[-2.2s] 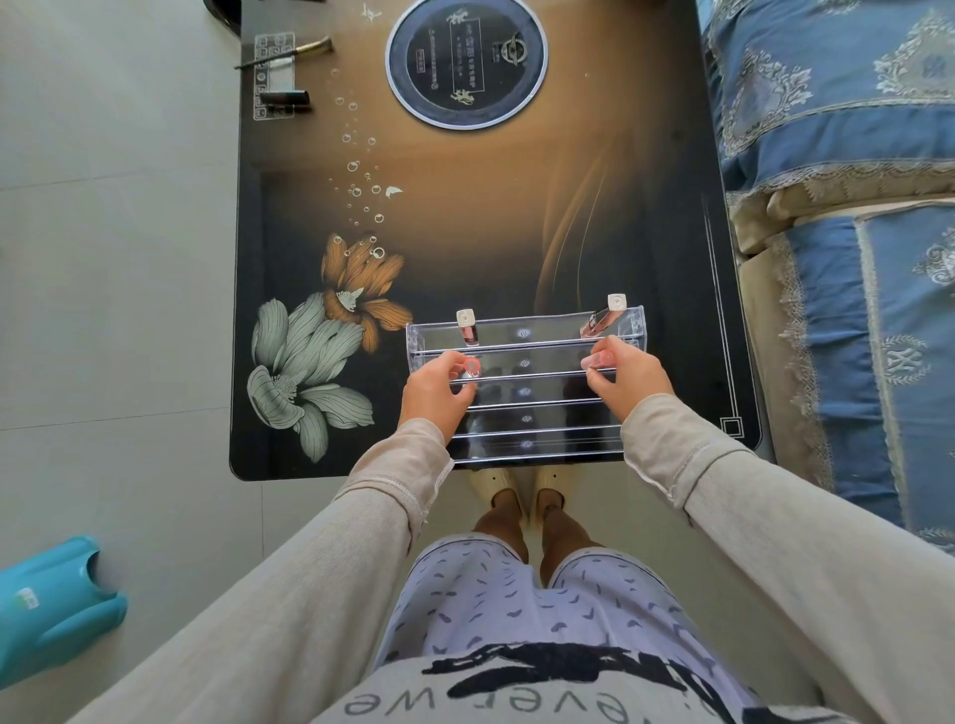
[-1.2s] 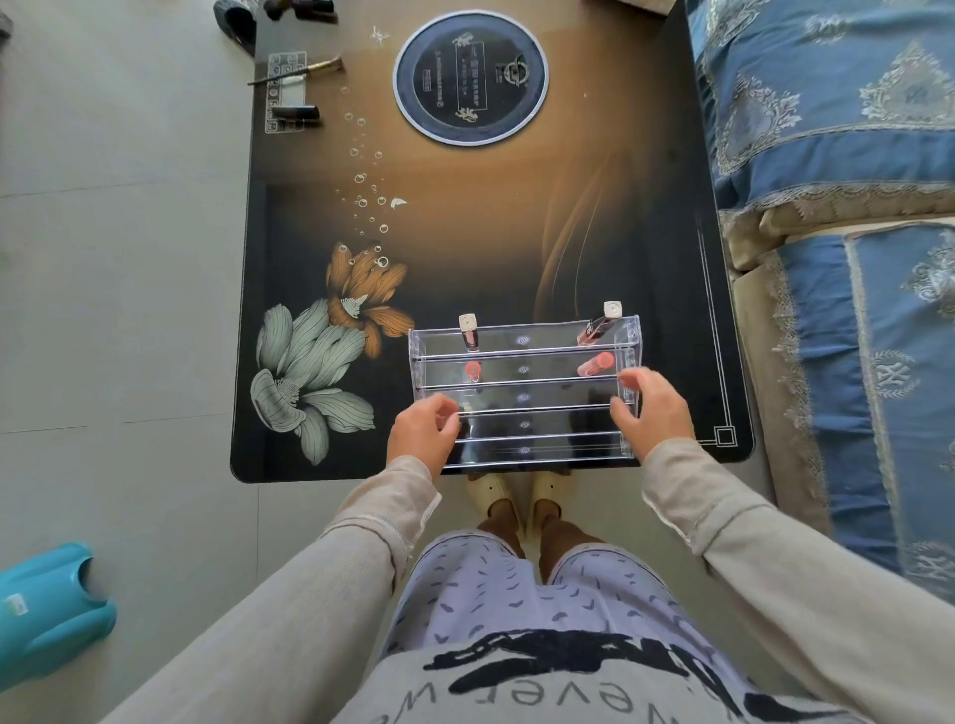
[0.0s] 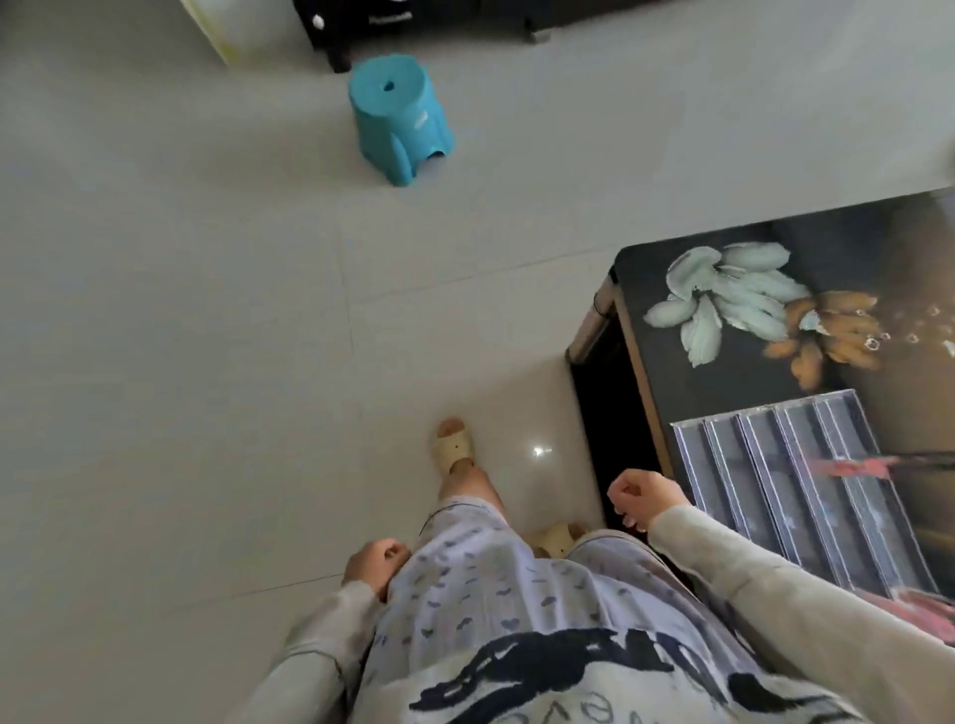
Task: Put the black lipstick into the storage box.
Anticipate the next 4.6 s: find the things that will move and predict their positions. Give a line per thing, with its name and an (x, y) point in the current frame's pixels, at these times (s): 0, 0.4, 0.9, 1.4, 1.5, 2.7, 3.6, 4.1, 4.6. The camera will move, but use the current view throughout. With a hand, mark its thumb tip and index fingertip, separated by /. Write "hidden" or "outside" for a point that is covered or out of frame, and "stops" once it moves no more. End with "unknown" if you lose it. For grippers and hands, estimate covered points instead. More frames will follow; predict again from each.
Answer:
left hand: (405, 548)/(410, 569) (330, 407)/(330, 411) (354, 264)/(353, 259) (405, 169)/(406, 182) (419, 138)/(423, 133) outside outside outside outside
right hand: (616, 496)/(612, 503) (557, 429)/(549, 435) (542, 338)/(533, 334) (580, 174)/(571, 172) (591, 165)/(582, 161) (781, 89)/(791, 60) (884, 108)/(904, 81) (945, 127)/outside outside

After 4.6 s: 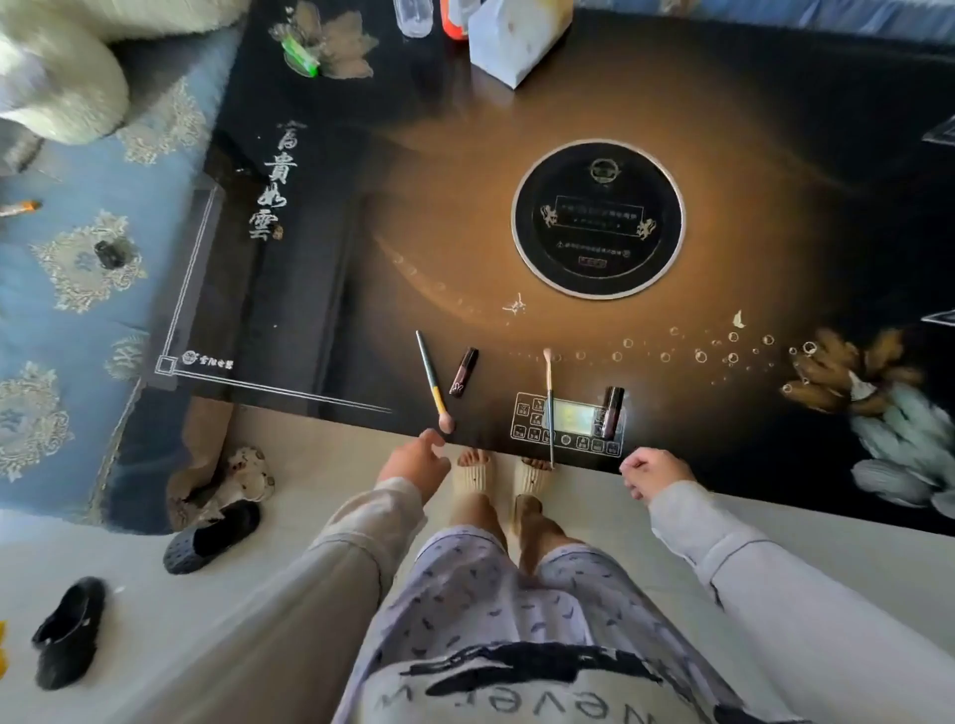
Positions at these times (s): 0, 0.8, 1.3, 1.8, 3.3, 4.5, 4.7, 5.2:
black lipstick: (464, 372) (472, 359) (434, 427) (431, 457) outside outside outside outside
black lipstick: (612, 412) (610, 404) (630, 482) (646, 606) outside outside outside outside
left hand: (439, 457)/(442, 443) (462, 366)/(458, 358) (442, 428)/(434, 426) (431, 462)/(427, 453) outside outside outside outside
right hand: (629, 471)/(621, 480) (600, 404)/(622, 406) (620, 473)/(631, 471) (636, 597)/(651, 591) outside outside outside outside

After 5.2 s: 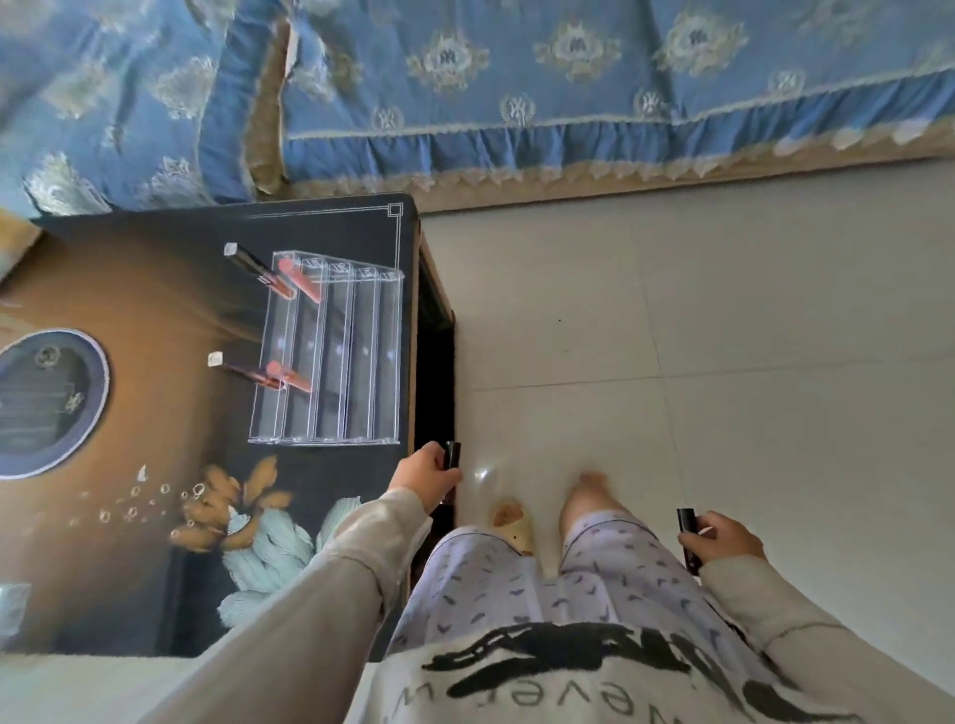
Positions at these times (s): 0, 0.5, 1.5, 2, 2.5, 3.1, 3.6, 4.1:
black lipstick: (451, 469) (463, 481) (401, 434) (351, 409) (306, 377) stops
black lipstick: (689, 539) (632, 335) (485, 267) (379, 259) (311, 260) (314, 276) (319, 285) (321, 288)
left hand: (451, 474)/(444, 471) (467, 485)/(462, 485) (402, 432)/(400, 437) (360, 405)/(354, 409) (314, 372)/(302, 378) (315, 371)/(300, 376) (322, 379)/(314, 384) (324, 378)/(306, 388)
right hand: (683, 539)/(687, 538) (625, 337)/(624, 332) (480, 272)/(480, 269) (384, 266)/(379, 265) (322, 270)/(310, 270) (328, 282)/(313, 284) stops

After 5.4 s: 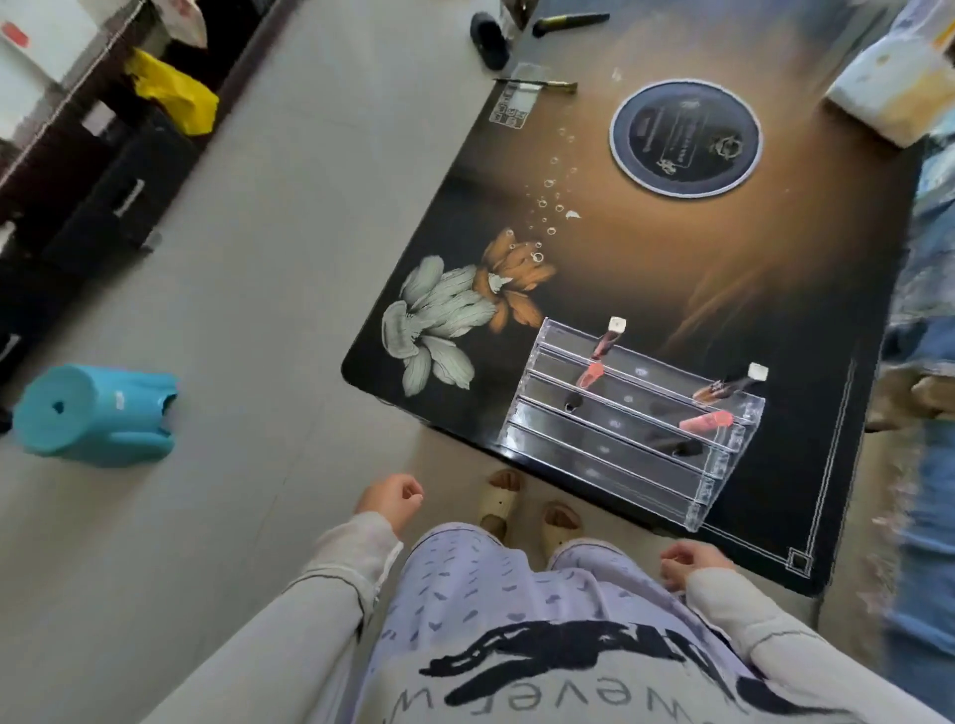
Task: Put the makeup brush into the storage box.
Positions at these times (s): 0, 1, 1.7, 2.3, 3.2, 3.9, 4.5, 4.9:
left hand: (412, 499)/(418, 501) outside (163, 693)/(158, 697) (107, 518)/(129, 520) (100, 247)/(94, 241) (194, 143)/(204, 158) outside (339, 2)/(340, 18)
right hand: (669, 571)/(662, 570) (505, 513)/(500, 534) (361, 519)/(364, 526) (263, 371)/(245, 377) (249, 311)/(252, 320) (344, 157)/(336, 153) (365, 111)/(362, 123) (414, 88)/(404, 70)

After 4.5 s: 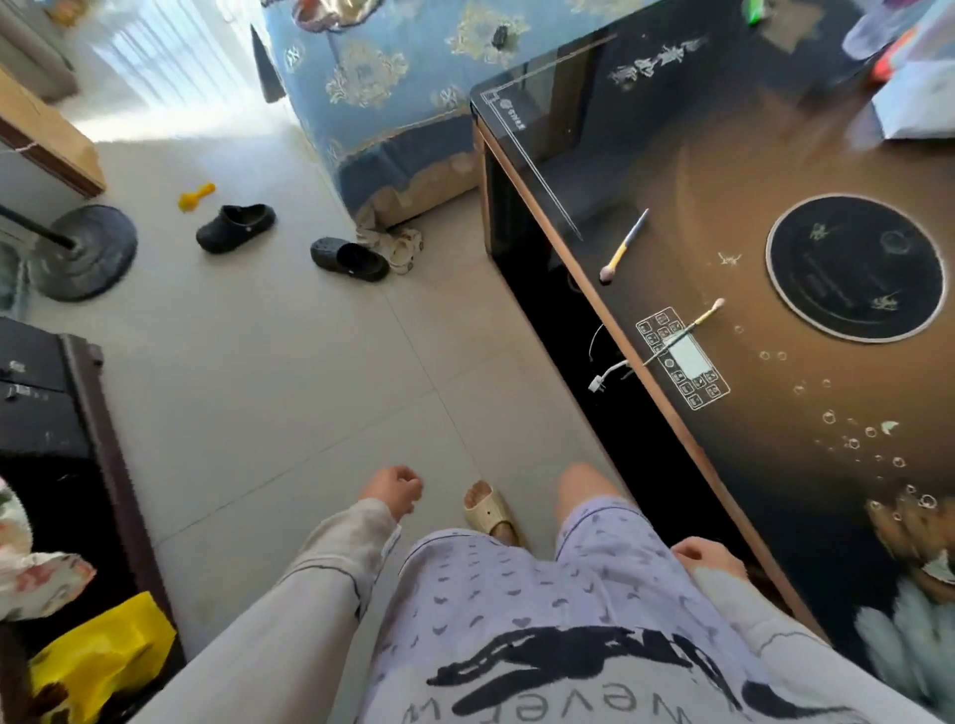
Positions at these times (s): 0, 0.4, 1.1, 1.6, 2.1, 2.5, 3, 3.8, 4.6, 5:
thick makeup brush: (624, 246) (624, 246) (624, 246) (624, 246) (616, 251) (551, 263) (564, 277) (656, 519) outside outside
thin makeup brush: (675, 339) (675, 339) (675, 339) (685, 332) (679, 349) (673, 412) (623, 479) outside outside outside
left hand: (410, 487)/(420, 490) (437, 450)/(444, 461) (536, 300)/(535, 312) (617, 248)/(606, 245) (622, 247)/(613, 246) (542, 257)/(539, 271) (557, 272)/(548, 281) (658, 506)/(645, 498) outside outside
right hand: (677, 561)/(670, 569) (662, 470)/(654, 471) (682, 400)/(678, 391) (683, 326)/(683, 343) (684, 338)/(680, 351) (672, 405)/(682, 405) (617, 476)/(626, 483) outside outside outside

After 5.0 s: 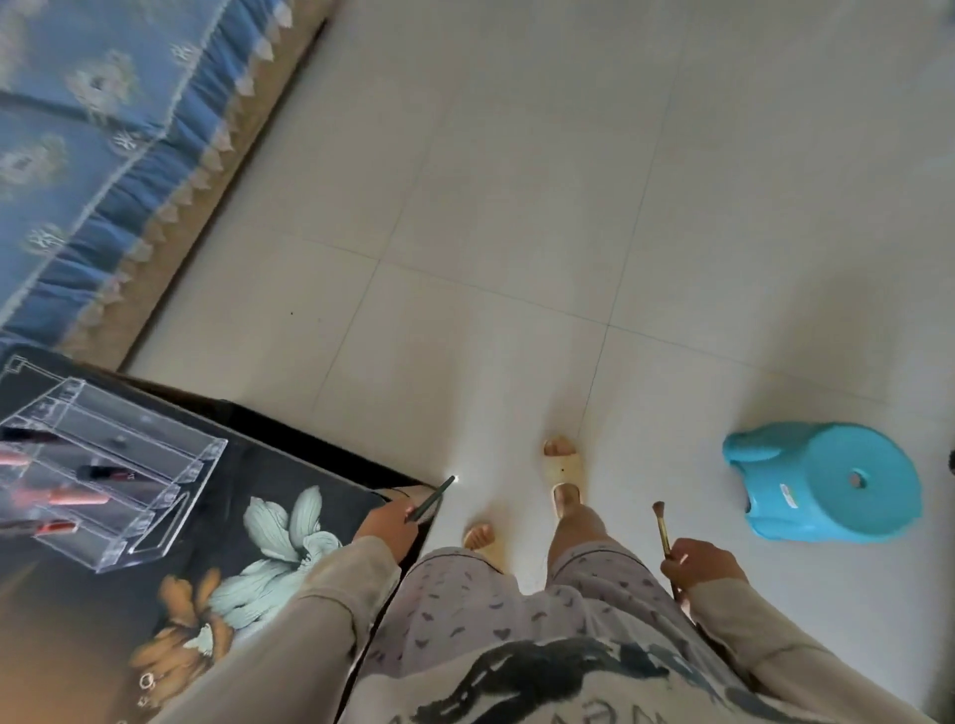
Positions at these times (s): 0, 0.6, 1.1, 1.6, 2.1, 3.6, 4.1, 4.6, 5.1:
thick makeup brush: (421, 508) (451, 499) (364, 412) (265, 378) (295, 359) (182, 403) (203, 401) (257, 372) (199, 400)
thin makeup brush: (668, 555) (615, 328) (505, 268) (380, 215) (249, 163) (35, 333) (44, 407) (80, 430) (63, 426)
left hand: (403, 521)/(407, 522) (451, 517)/(451, 519) (365, 429)/(378, 429) (271, 394)/(279, 392) (304, 356)/(312, 352) (196, 391)/(187, 384) (211, 390)/(209, 388) (258, 358)/(267, 361) (199, 391)/(207, 393)
right hand: (661, 564)/(665, 568) (616, 340)/(620, 339) (520, 286)/(524, 286) (407, 229)/(408, 226) (264, 175)/(262, 167) (45, 328)/(59, 331) (56, 405)/(72, 421) (90, 431)/(103, 441) (55, 401)/(63, 428)

